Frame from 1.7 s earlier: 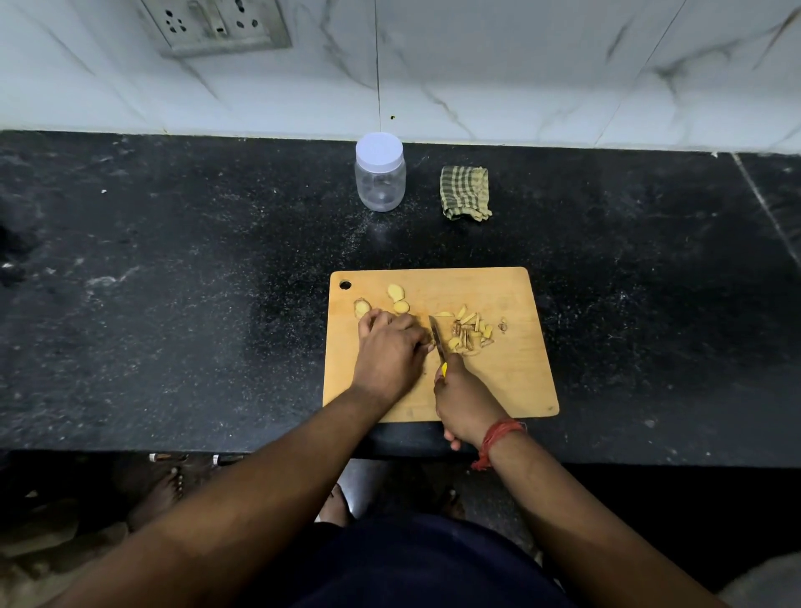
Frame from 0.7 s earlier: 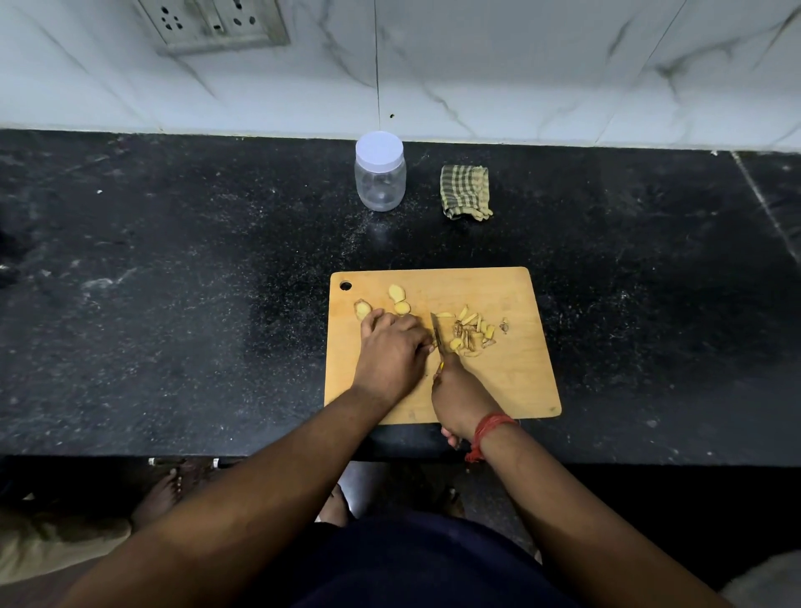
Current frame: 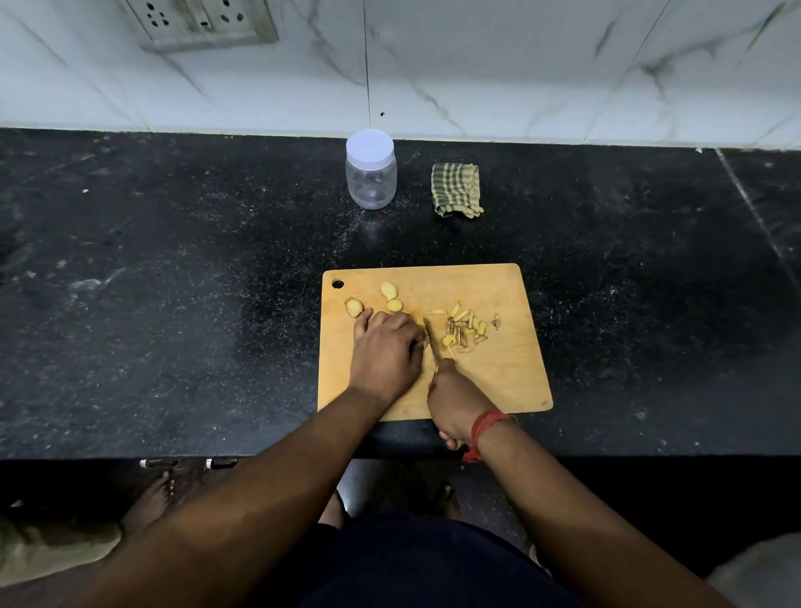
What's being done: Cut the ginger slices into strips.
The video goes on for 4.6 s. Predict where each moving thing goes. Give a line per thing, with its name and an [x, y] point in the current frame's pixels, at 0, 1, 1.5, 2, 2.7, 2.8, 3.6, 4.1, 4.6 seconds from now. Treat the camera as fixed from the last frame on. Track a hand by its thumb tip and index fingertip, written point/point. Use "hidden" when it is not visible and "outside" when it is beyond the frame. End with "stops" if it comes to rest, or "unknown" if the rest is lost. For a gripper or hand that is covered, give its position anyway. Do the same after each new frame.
yellow-handled knife: [436, 353] [437, 368] [457, 379] [457, 369] [489, 337] [491, 335] [447, 319] [454, 321] [463, 322]
ginger slice: hidden hidden hidden hidden [381, 329] [381, 329] [386, 327] [392, 323] [435, 330]
ginger piece with peel: [424, 336] [424, 341] [428, 339] [430, 337] [453, 332] [453, 331] hidden hidden hidden
left hand: [418, 345]/[417, 348] [414, 340]/[424, 335] [417, 339]/[424, 332] [416, 339]/[423, 333] [448, 332]/[450, 328] [446, 330]/[448, 326] [390, 333]/[377, 320] [392, 329]/[395, 321] [437, 337]/[433, 320]
right hand: [444, 393]/[432, 366] [444, 408]/[434, 382] [459, 410]/[449, 403] [459, 396]/[453, 391] [481, 356]/[476, 358] [482, 354]/[477, 354] [441, 342]/[436, 335] [449, 342]/[443, 343] [457, 343]/[451, 330]

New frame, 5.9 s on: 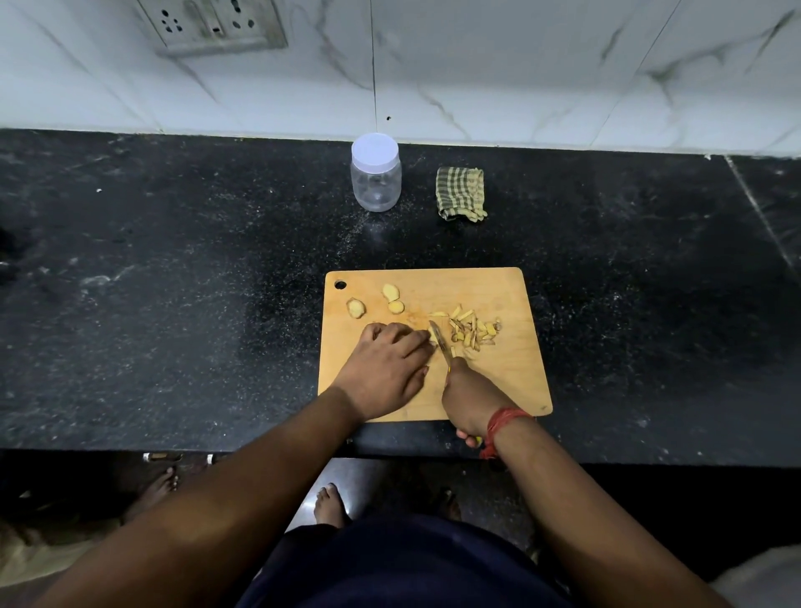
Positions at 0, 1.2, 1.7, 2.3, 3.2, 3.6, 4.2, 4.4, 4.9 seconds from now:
yellow-handled knife: [447, 355] [460, 377] [450, 357] [445, 357] [448, 373] [463, 361] [454, 354] [453, 355] [455, 361]
right hand: [456, 388]/[446, 362] [472, 414]/[461, 400] [458, 385]/[451, 369] [454, 387]/[445, 366] [459, 413]/[442, 400] [470, 389]/[461, 384] [459, 379]/[453, 357] [460, 383]/[449, 367] [467, 393]/[453, 383]

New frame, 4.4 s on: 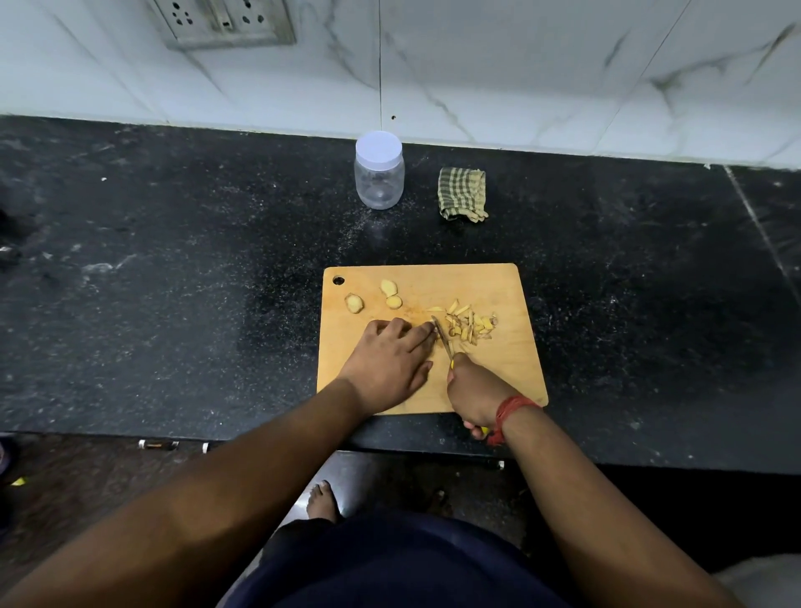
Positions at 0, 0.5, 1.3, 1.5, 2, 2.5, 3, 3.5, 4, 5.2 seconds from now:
yellow-handled knife: [449, 352] [452, 358] [471, 373] [484, 362] [488, 338] [469, 323] [465, 318] [466, 318] [465, 317] [439, 352]
oval ginger slice: [388, 288] [388, 288] [388, 288] [388, 288] [388, 288] [388, 288] [388, 288] [392, 287] [404, 323] [404, 321]
small round ginger slice: [394, 302] [394, 302] [394, 302] [394, 302] [394, 302] [397, 300] [416, 322] [419, 327] stops
left hand: [428, 362]/[429, 329] [426, 365]/[427, 328] [427, 364]/[429, 329] [421, 370]/[414, 335] [448, 360]/[439, 327] [393, 307]/[397, 296] [431, 327]/[408, 313] [391, 291]/[392, 276] [403, 330]/[406, 313] [419, 369]/[416, 331]
right hand: [456, 379]/[445, 364] [462, 389]/[449, 379] [479, 404]/[467, 407] [483, 388]/[473, 390] [480, 355]/[472, 356] [462, 344]/[456, 347] [459, 338]/[451, 335] [461, 340]/[452, 342] [459, 339]/[452, 339] [440, 374]/[433, 372]

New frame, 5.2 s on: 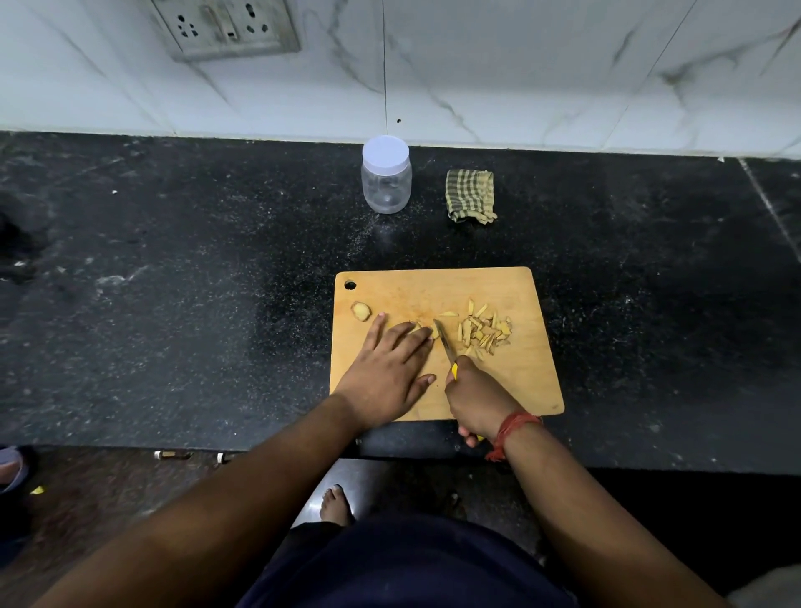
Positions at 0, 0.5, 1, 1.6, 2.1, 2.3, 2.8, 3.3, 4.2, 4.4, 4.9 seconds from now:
yellow-handled knife: [452, 357] [449, 361] [454, 362] [452, 351] [446, 354] [446, 356] [455, 382] [488, 355] [464, 350] [455, 355] [446, 350]
left hand: [432, 375]/[428, 337] [432, 374]/[428, 336] [430, 374]/[427, 336] [429, 375]/[437, 343] [429, 374]/[427, 332] [429, 375]/[427, 331] [430, 375]/[427, 333] [465, 382]/[465, 341] [413, 338]/[411, 320] [415, 358]/[420, 331] [415, 362]/[420, 331]
right hand: [453, 380]/[446, 378] [455, 392]/[444, 378] [457, 388]/[448, 382] [452, 376]/[446, 366] [448, 380]/[442, 362] [449, 386]/[440, 369] [461, 414]/[451, 417] [480, 373]/[475, 371] [461, 371]/[455, 373] [458, 378]/[450, 378] [446, 371]/[440, 363]

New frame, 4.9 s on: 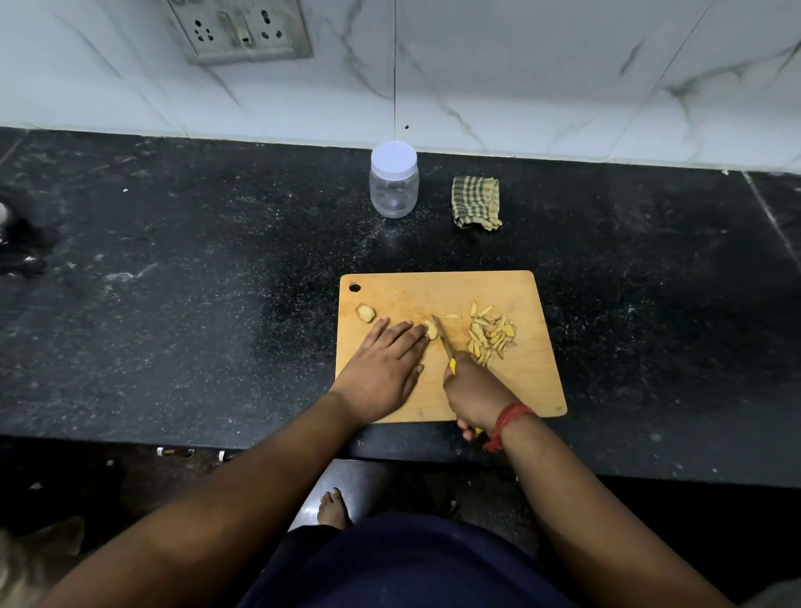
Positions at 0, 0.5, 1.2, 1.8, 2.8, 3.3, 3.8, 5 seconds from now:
yellow-handled knife: [449, 353] [447, 358] [444, 352] [447, 371] [445, 356] [441, 353] [445, 351] [450, 354]
right hand: [450, 375]/[443, 367] [453, 387]/[438, 378] [447, 375]/[438, 370] [455, 402]/[444, 407] [442, 373]/[441, 360] [440, 375]/[439, 352] [449, 371]/[440, 357] [451, 373]/[444, 359]

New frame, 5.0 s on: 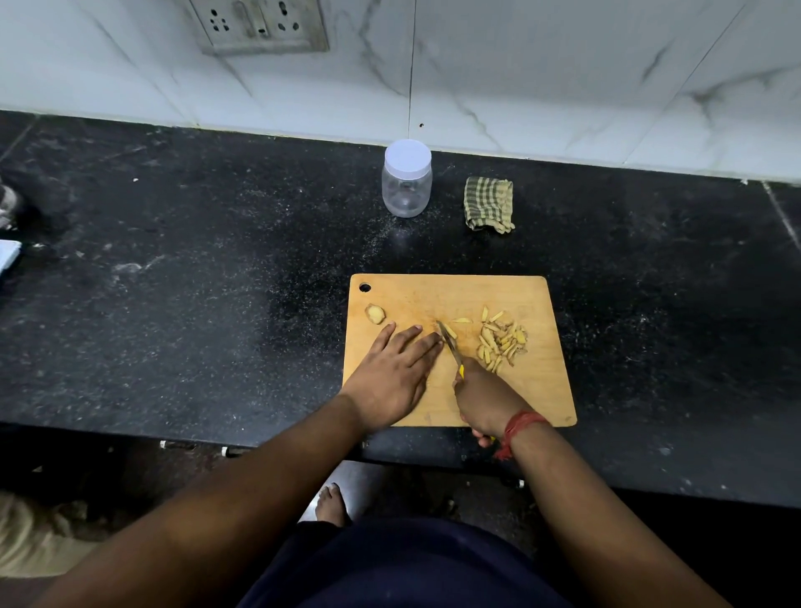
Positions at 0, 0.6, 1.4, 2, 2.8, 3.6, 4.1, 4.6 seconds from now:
yellow-handled knife: [458, 359] [458, 358] [462, 371] [504, 365] [488, 344] [473, 348] [456, 353] [443, 351]
thick ginger slice: [376, 313] [376, 313] [376, 313] [379, 314] [384, 316] [433, 338] stops
left hand: [424, 377]/[435, 344] [424, 378]/[433, 342] [422, 366]/[439, 335] [430, 372]/[439, 335] [385, 321]/[385, 315] [439, 337]/[437, 323] [437, 355]/[432, 328] [435, 352]/[427, 339]
right hand: [459, 378]/[452, 363] [464, 386]/[452, 372] [469, 406]/[457, 401] [494, 381]/[491, 391] [477, 360]/[475, 367] [466, 363]/[464, 371] [450, 370]/[444, 370] [442, 374]/[434, 363]

